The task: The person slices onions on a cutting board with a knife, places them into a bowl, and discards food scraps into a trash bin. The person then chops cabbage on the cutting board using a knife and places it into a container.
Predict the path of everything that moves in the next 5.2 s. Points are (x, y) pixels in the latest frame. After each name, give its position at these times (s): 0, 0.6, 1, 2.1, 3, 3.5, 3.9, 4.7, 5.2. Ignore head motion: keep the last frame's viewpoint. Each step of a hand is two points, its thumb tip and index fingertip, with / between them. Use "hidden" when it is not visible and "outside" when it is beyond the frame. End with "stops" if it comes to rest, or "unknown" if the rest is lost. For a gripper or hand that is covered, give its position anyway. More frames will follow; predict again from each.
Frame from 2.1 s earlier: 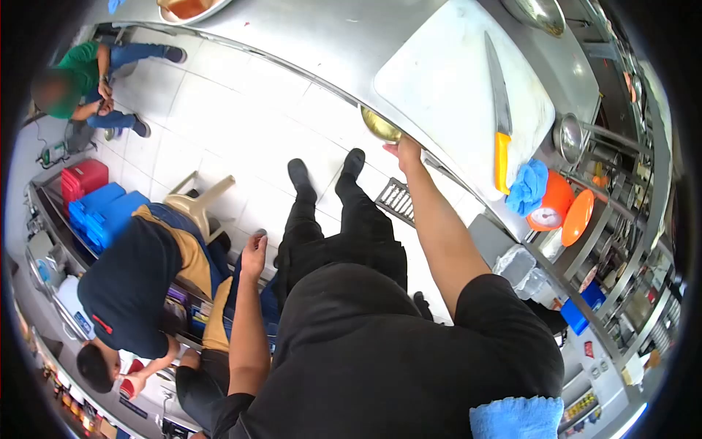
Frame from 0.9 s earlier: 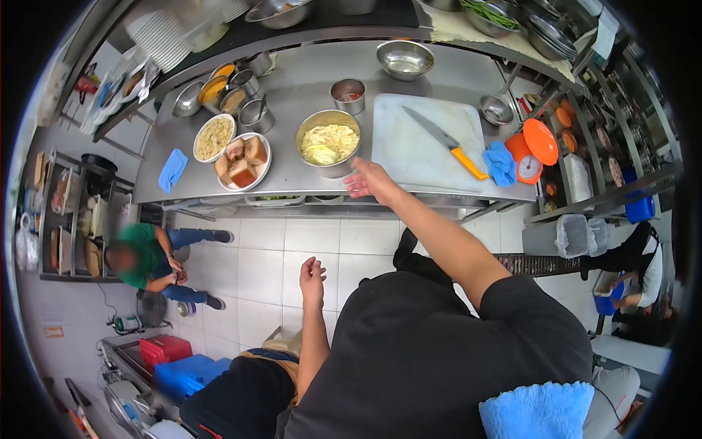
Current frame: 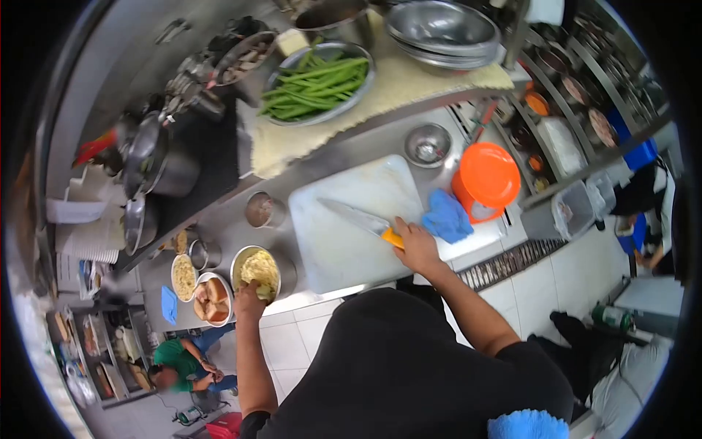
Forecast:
yellow-handled knife: (370, 223) (371, 221) (367, 218) (384, 212) (388, 234) (383, 242) (383, 242) (378, 249) (379, 252)
pale green cabbage piece: (261, 290) (258, 293) (240, 292) (336, 241) (341, 233) (339, 232) (349, 233) stops
left hand: (263, 302)/(258, 285) (263, 299)/(251, 287) (246, 292)/(230, 293) (341, 248)/(330, 231) (338, 236)/(331, 227) (334, 228)/(332, 224) (349, 234)/(347, 227) stops
right hand: (396, 249)/(399, 218) (392, 245)/(395, 216) (390, 241)/(394, 211) (392, 240)/(389, 220) (400, 256)/(407, 250) (398, 263)/(406, 257) (399, 266)/(406, 260) (391, 271)/(398, 266) (395, 277)/(400, 271)

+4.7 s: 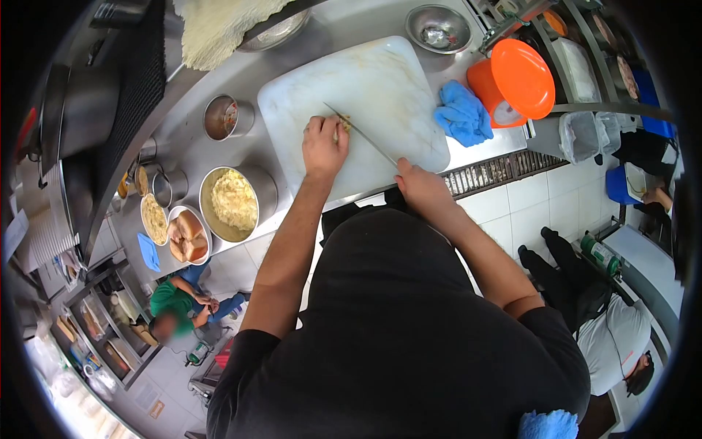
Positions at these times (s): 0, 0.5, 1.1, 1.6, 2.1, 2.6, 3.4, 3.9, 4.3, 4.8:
yellow-handled knife: (376, 148) (379, 151) (365, 144) (363, 146) (378, 160) (362, 145) (371, 160) (362, 144) (372, 163) (359, 154)
left hand: (340, 127)/(338, 121) (339, 127)/(336, 122) (335, 127)/(332, 123) (333, 127)/(329, 123) (333, 135)/(330, 130) (332, 134)/(329, 129) (331, 136)/(328, 133) (330, 142)/(328, 135) stops
right hand: (398, 179)/(406, 172) (404, 188)/(410, 180) (392, 174)/(398, 168) (389, 176)/(395, 168) (407, 195)/(415, 186) (391, 178)/(395, 172) (402, 195)/(410, 186) (390, 177)/(397, 169) (406, 196)/(410, 188) (394, 183)/(397, 175)

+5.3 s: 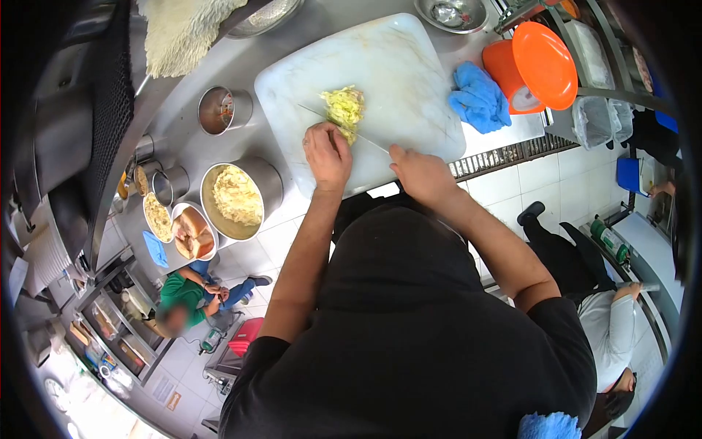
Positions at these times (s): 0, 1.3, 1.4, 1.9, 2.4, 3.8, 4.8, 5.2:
yellow-handled knife: (361, 137) (376, 156) (370, 150) (378, 155) (364, 145) (362, 144) (372, 155) (373, 155)
left hand: (335, 132)/(333, 127) (335, 136)/(332, 132) (336, 137)/(334, 132) (336, 145)/(333, 135) (334, 142)/(330, 135) (334, 144)/(333, 140) stops
right hand: (396, 168)/(400, 158) (412, 189)/(419, 180) (405, 182)/(411, 174) (415, 187)/(421, 178) (401, 171)/(406, 164) (399, 169)/(404, 160) (411, 185)/(417, 173) (412, 182)/(417, 170)

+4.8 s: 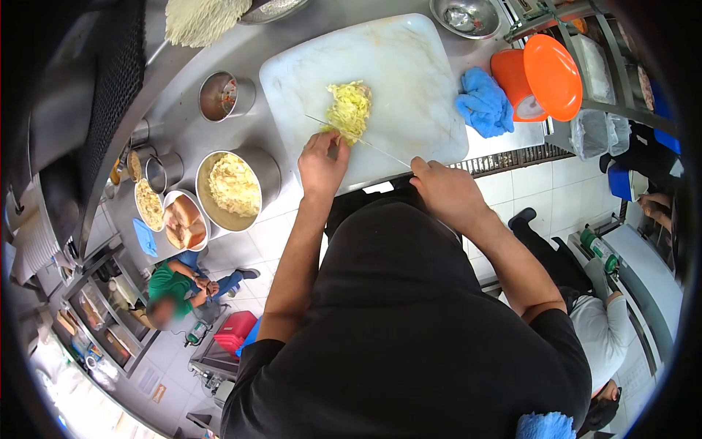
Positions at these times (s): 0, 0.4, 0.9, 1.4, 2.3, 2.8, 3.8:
right hand: (416, 183)/(422, 172) (416, 181)/(421, 170) (413, 177)/(418, 168) (403, 172)/(404, 160) (400, 179)/(398, 167) (401, 180)/(396, 166) (407, 181)/(412, 172)

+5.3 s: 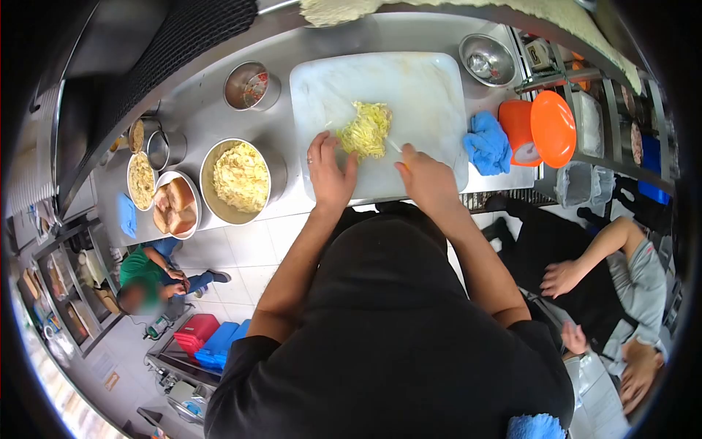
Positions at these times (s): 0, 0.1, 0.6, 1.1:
yellow-handled knife: (391, 143) (402, 124) (382, 139) (255, 168)
pale green cabbage piece: (365, 130) (366, 129) (371, 111) (209, 163)
left hand: (353, 154)/(339, 137) (366, 148)/(341, 124) (376, 106)/(371, 99) (204, 145)/(197, 146)
right hand: (400, 166)/(408, 157) (416, 162)/(425, 156) (380, 177)/(390, 168) (287, 198)/(291, 184)

